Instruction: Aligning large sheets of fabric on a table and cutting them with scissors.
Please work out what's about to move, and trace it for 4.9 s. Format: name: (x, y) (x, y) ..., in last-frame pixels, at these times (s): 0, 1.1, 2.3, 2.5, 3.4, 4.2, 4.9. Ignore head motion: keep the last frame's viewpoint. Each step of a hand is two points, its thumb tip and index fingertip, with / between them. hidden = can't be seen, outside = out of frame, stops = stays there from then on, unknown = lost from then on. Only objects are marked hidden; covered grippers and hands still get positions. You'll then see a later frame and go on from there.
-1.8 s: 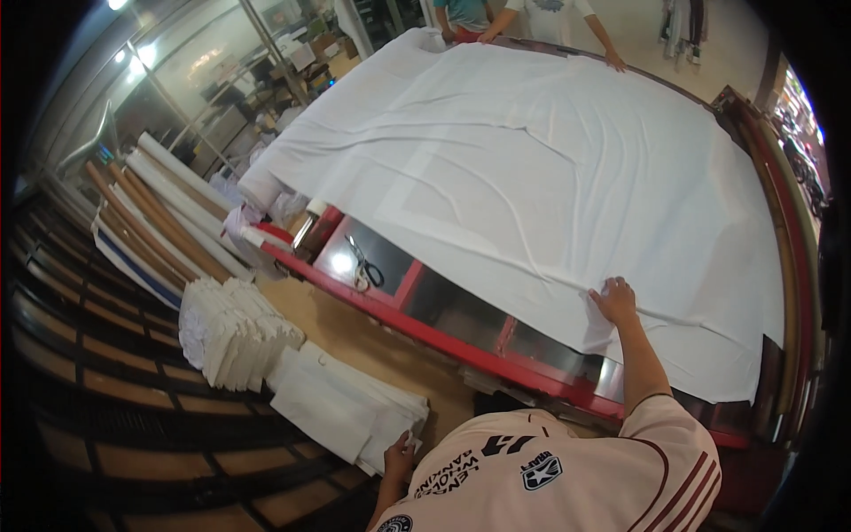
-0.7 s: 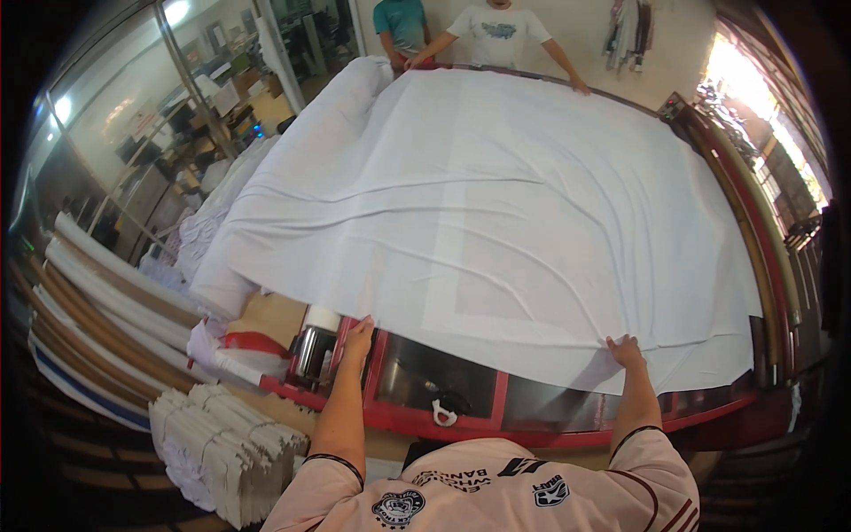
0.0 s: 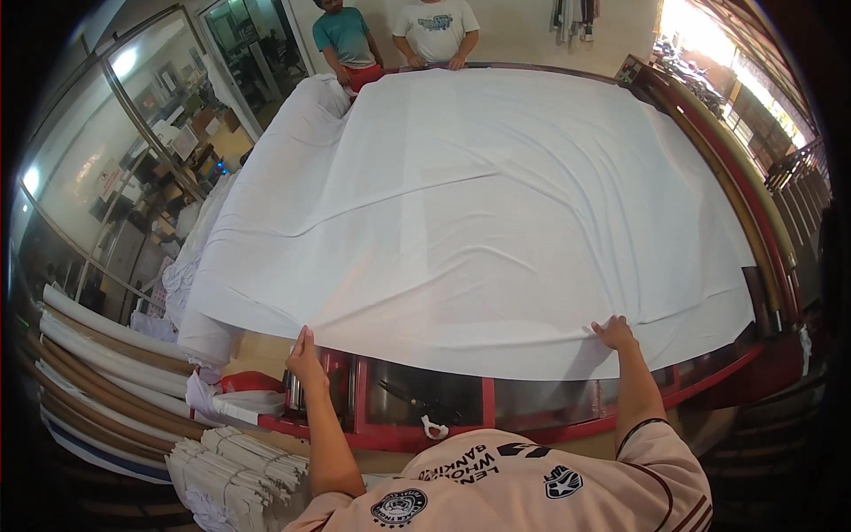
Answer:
large white fabric sheet: (512, 199) (467, 227) (454, 217) (475, 220) (492, 242) (489, 249) (489, 249)
black scissors with white-wrapped handle: (420, 407) (420, 407) (420, 407) (420, 407) (420, 407) (431, 419) (429, 437)
left hand: (308, 333)/(305, 329) (277, 358)/(274, 358) (257, 311)/(271, 325) (244, 344)/(243, 342) (352, 397)/(353, 394) (391, 395)/(394, 379) (402, 398)/(405, 391)
right hand: (594, 325)/(617, 317) (518, 335)/(541, 312) (490, 346)/(519, 330) (483, 346)/(513, 330) (554, 384)/(574, 365) (441, 431)/(446, 413) (433, 445)/(433, 461)

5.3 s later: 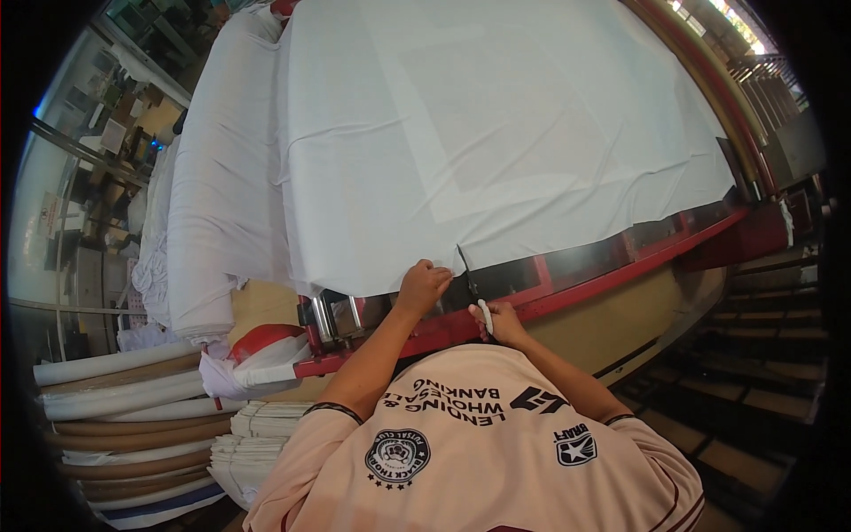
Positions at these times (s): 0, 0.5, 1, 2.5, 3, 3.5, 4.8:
large white fabric sheet: (512, 106) (512, 102) (497, 104) (501, 83) (493, 72) (488, 68) (478, 61)
black scissors with white-wrapped handle: (475, 293) (467, 257) (469, 258) (444, 181) (436, 160) (426, 126) (402, 80)
left hand: (451, 281)/(451, 274) (451, 279)/(452, 275) (443, 235)/(441, 224) (454, 240)/(449, 222) stops
right hand: (470, 303)/(481, 321) (463, 271)/(471, 291) (473, 267)/(478, 294) (441, 188)/(451, 208) (430, 161)/(443, 179) (418, 128)/(431, 144) (393, 74)/(406, 89)

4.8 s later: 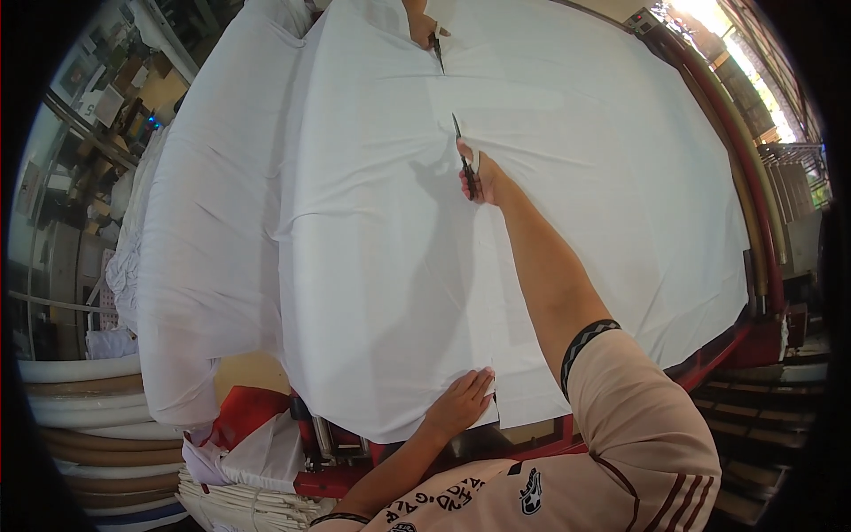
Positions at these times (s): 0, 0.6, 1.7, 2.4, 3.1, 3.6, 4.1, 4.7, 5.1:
large white fabric sheet: (578, 180) (567, 183) (571, 155) (571, 155) (652, 228) (663, 220) (634, 210) (617, 179) (668, 207)
black scissors with white-wrapped handle: (464, 160) (457, 133) (488, 236) (511, 433) (495, 425) stops
left hand: (489, 397)/(489, 373) (490, 400)/(489, 377) (483, 386)/(491, 363) (268, 371)/(243, 354) (517, 353)/(520, 319) (496, 322)/(496, 316) (246, 247)/(230, 216) (410, 377)/(400, 353) (544, 352)/(549, 351)
right hand: (453, 147)/(464, 171) (446, 114)/(454, 136) (483, 243)/(489, 262) (524, 454)/(534, 437) (516, 441)/(515, 429) (573, 391)/(574, 385) (670, 322)/(654, 323) (666, 287)/(664, 291) (642, 334)/(632, 342)

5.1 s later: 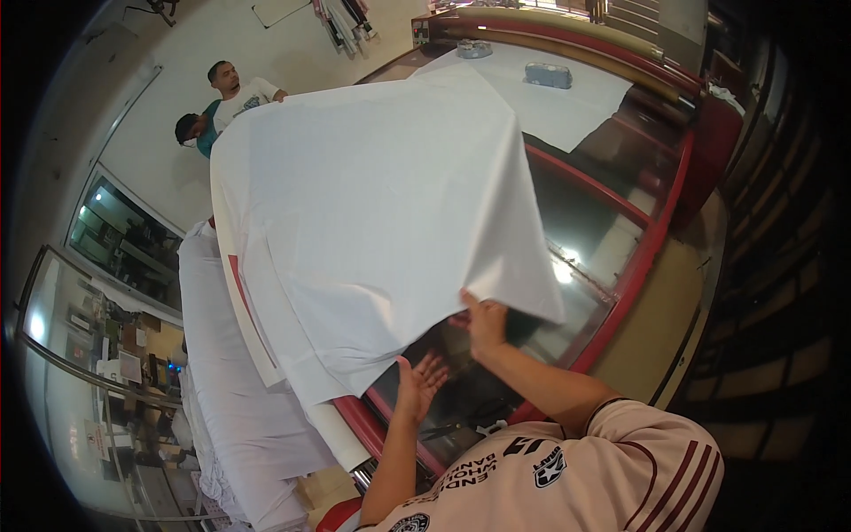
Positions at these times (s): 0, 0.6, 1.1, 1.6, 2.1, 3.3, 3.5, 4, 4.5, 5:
large white fabric sheet: (379, 213) (374, 250) (377, 238) (392, 259) (408, 263) (359, 269) (346, 286) (350, 300) (360, 289) (351, 293)
left hand: (400, 357)/(432, 352) (265, 385)/(279, 370) (212, 386)/(222, 377) (229, 424)/(235, 423) (340, 443)/(318, 438) (364, 431)/(388, 418) (336, 434)/(354, 410) (349, 437)/(353, 415) (362, 446)/(365, 437) (340, 454)/(324, 460)
right hand: (464, 290)/(464, 301) (398, 442)/(394, 437) (499, 274)/(509, 276) (516, 268)/(518, 268) (522, 314)/(523, 317) (494, 257)/(492, 250) (487, 242)/(481, 235) (514, 266)/(503, 258) (523, 288)/(519, 281) (508, 295)/(509, 290)

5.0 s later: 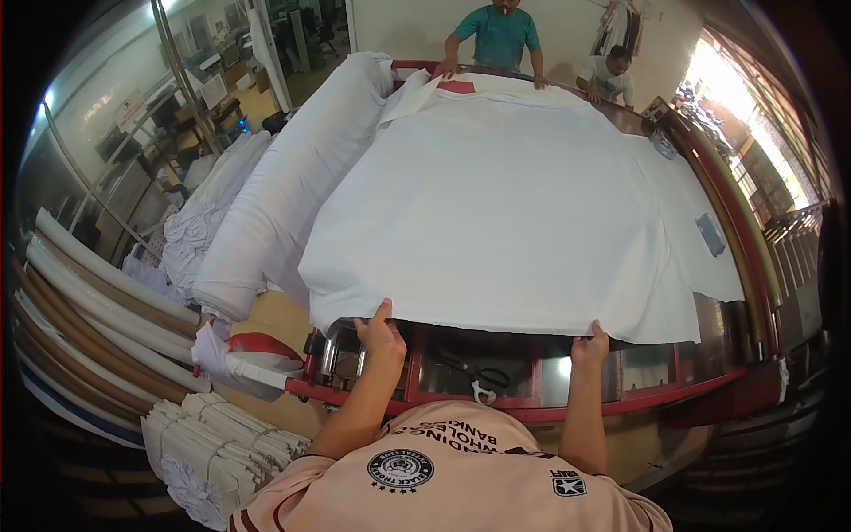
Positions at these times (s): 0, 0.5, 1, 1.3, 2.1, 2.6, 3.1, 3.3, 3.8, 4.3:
large white fabric sheet: (492, 213) (491, 215) (492, 217) (520, 231) (575, 233) (581, 233) (597, 228) stops
left hand: (390, 302)/(360, 294) (394, 309)/(353, 291) (373, 337)/(349, 331) (367, 343)/(339, 326) (567, 354)/(563, 331) (563, 347)/(559, 329) (578, 344)/(575, 327) (625, 342)/(625, 323) (639, 342)/(632, 326) (623, 352)/(615, 338)
right hand: (596, 320)/(597, 319) (585, 332)/(586, 332) (559, 348)/(560, 347) (552, 361)/(554, 361) (557, 511)/(557, 512) (533, 528)/(528, 528) (620, 515)/(621, 512) (661, 484)/(661, 482) (712, 389)/(713, 388) (681, 344)/(687, 337)

